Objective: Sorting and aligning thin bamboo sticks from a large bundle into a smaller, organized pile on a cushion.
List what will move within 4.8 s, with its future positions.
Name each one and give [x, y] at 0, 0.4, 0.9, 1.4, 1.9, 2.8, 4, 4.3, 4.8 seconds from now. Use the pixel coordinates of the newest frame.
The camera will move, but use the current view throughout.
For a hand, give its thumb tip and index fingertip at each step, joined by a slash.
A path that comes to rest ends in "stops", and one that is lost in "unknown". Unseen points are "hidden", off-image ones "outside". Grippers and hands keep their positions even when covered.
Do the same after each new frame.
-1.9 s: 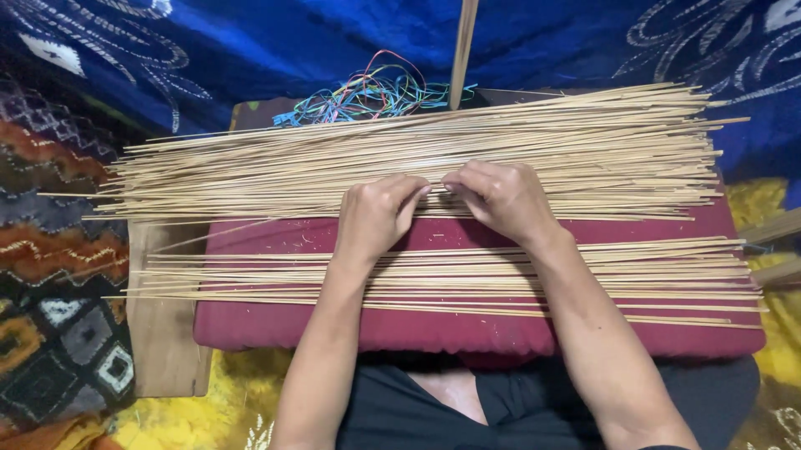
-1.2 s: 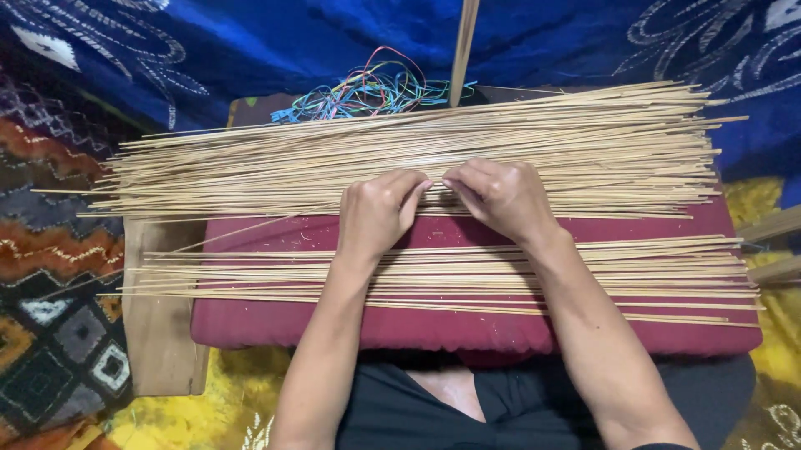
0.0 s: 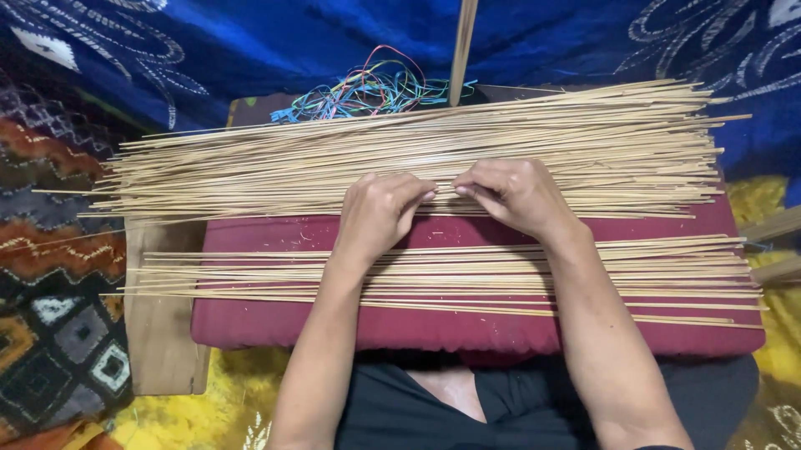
thin bamboo stick: [369, 194] [362, 192] [354, 202] [348, 196] [344, 208] [344, 201] [345, 196] [345, 196] [351, 208]
right hand: [464, 189]/[462, 190] [471, 183]/[464, 183] [459, 189]/[454, 190] [478, 179]/[471, 179] [464, 190]/[464, 194] [466, 186]/[462, 187] [476, 182]/[464, 181] [474, 185]/[461, 182] [465, 190]/[471, 195]

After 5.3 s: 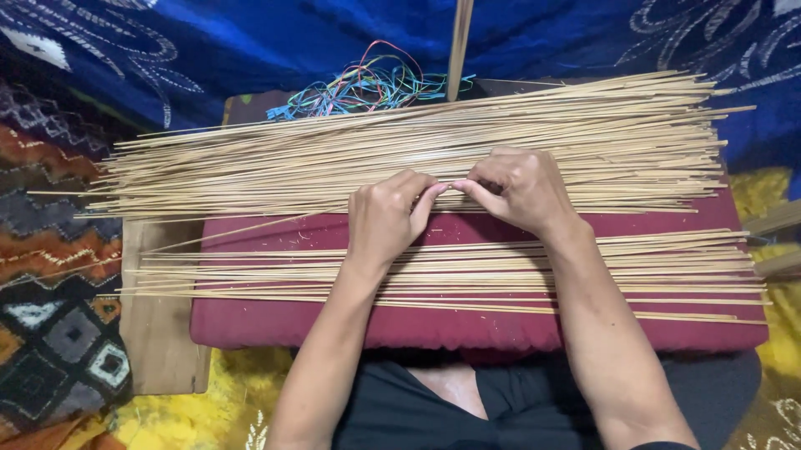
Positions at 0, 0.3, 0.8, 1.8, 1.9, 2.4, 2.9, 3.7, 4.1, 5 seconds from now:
thin bamboo stick: [350, 204] [351, 200] [357, 194] [363, 194] [362, 185] [375, 187] [386, 186] [399, 181] [402, 181] [405, 186]
left hand: [439, 189]/[436, 187] [431, 188]/[433, 185] [429, 186]/[431, 184] [424, 184]/[426, 182] [427, 183]/[426, 182] [420, 183]/[424, 183] [421, 183]/[422, 183] [419, 182]/[418, 182] [418, 184]/[419, 182] [417, 192]/[425, 189]
right hand: [463, 184]/[476, 189] [476, 177]/[475, 176] [482, 174]/[479, 177] [474, 175]/[473, 178] [477, 176]/[475, 178] [469, 183]/[464, 184] [468, 184]/[464, 182] [465, 182]/[462, 183] [467, 183]/[461, 182] [473, 184]/[468, 186]

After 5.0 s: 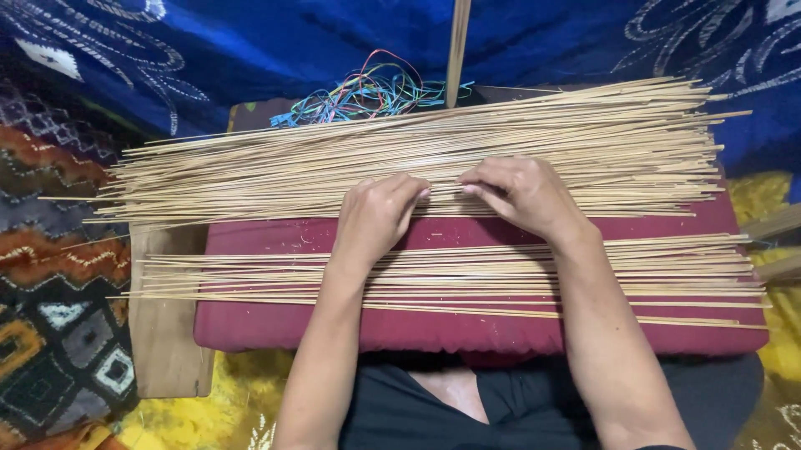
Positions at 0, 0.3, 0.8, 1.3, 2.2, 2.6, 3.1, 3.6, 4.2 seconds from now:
thin bamboo stick: [407, 189] [412, 192] [424, 181] [439, 184] [458, 182] [481, 176] [491, 181] [505, 182] [525, 185]
right hand: [474, 187]/[468, 189] [477, 189]/[469, 195] [483, 184]/[480, 186] [468, 187]/[463, 190] [475, 186]/[472, 184] [485, 181]/[479, 176] [469, 186]/[467, 188] [470, 187]/[467, 186] [477, 187]/[475, 187]

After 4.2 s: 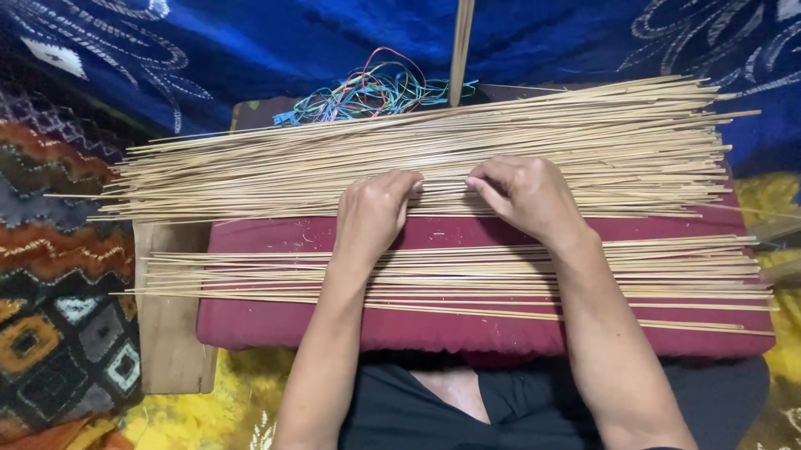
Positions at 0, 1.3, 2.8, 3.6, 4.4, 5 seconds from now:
thin bamboo stick: [526, 183] [546, 197] [551, 203] [543, 200] [491, 236] [466, 228]
left hand: [411, 187]/[421, 187] [422, 200]/[425, 204] [403, 180]/[411, 178] [281, 186]/[292, 169] [328, 242]/[324, 242] [249, 228]/[252, 224]
right hand: [478, 185]/[476, 185] [455, 198]/[450, 195] [468, 184]/[460, 179] [584, 217]/[564, 193] [680, 242]/[672, 234] [689, 246]/[683, 236]

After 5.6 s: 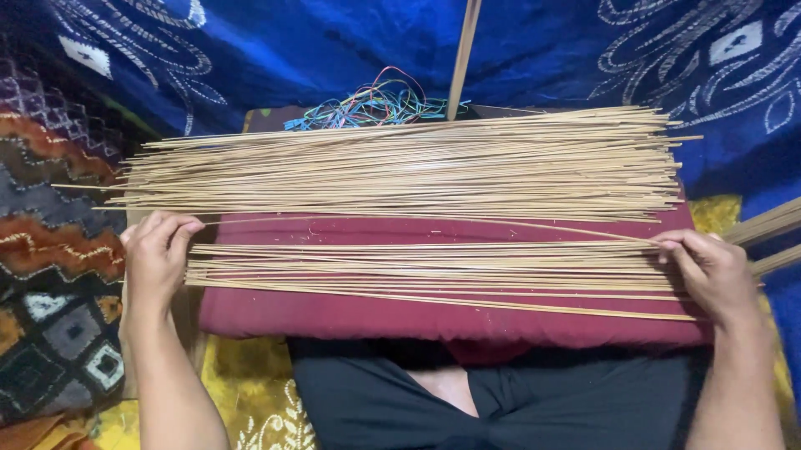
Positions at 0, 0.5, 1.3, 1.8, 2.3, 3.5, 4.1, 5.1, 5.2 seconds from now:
thin bamboo stick: [444, 219] [431, 240] [427, 244] hidden hidden hidden hidden hidden hidden
left hand: [196, 225]/[200, 225] [176, 233]/[178, 233] [409, 293]/[391, 245] [408, 288]/[378, 245] [407, 284]/[381, 242] [445, 179]/[443, 180] [455, 179]/[453, 180] [436, 169]/[437, 171] [435, 168]/[436, 169]
right hand: [670, 246]/[660, 238] [670, 252]/[668, 247] [531, 293]/[537, 247] [533, 293]/[543, 244] [530, 292]/[538, 246] [508, 178]/[512, 172] [506, 182]/[508, 175] [531, 169]/[530, 167] [534, 166]/[529, 166]

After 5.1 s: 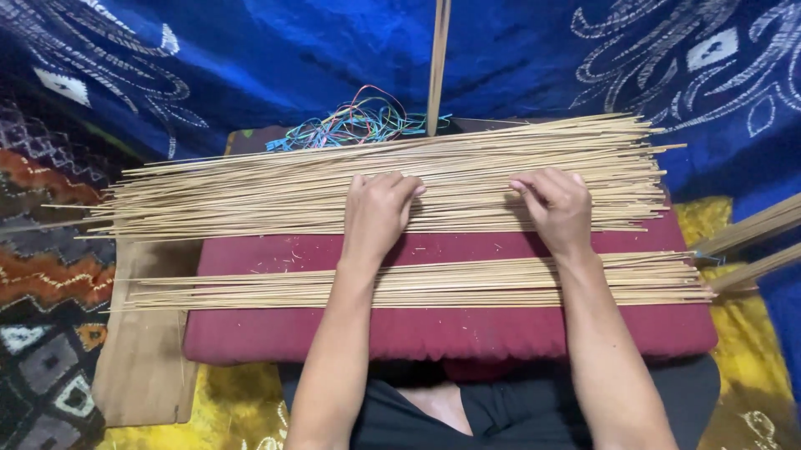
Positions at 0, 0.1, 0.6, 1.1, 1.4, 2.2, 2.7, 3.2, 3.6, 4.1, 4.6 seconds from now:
thin bamboo stick: [332, 196] [331, 190] [328, 199] [313, 231] [311, 231] [322, 211] [321, 213] [335, 213] [340, 215] [351, 211] [347, 209]
left hand: [420, 189]/[421, 190] [418, 188]/[419, 189] [448, 205]/[449, 204] [450, 206]/[448, 207] [443, 204]/[444, 205] [444, 205]/[446, 205] [436, 205]/[446, 208] [438, 203]/[443, 200] [432, 205]/[439, 201] [431, 199]/[439, 195] [428, 202]/[442, 201]
right hand: [513, 185]/[511, 183] [515, 182]/[510, 182] [483, 207]/[477, 204] [487, 199]/[485, 198] [487, 199]/[485, 201] [502, 192]/[491, 202] [505, 195]/[492, 204] [511, 185]/[500, 191] [496, 197]/[491, 194] [503, 190]/[497, 189] [491, 196]/[480, 193]

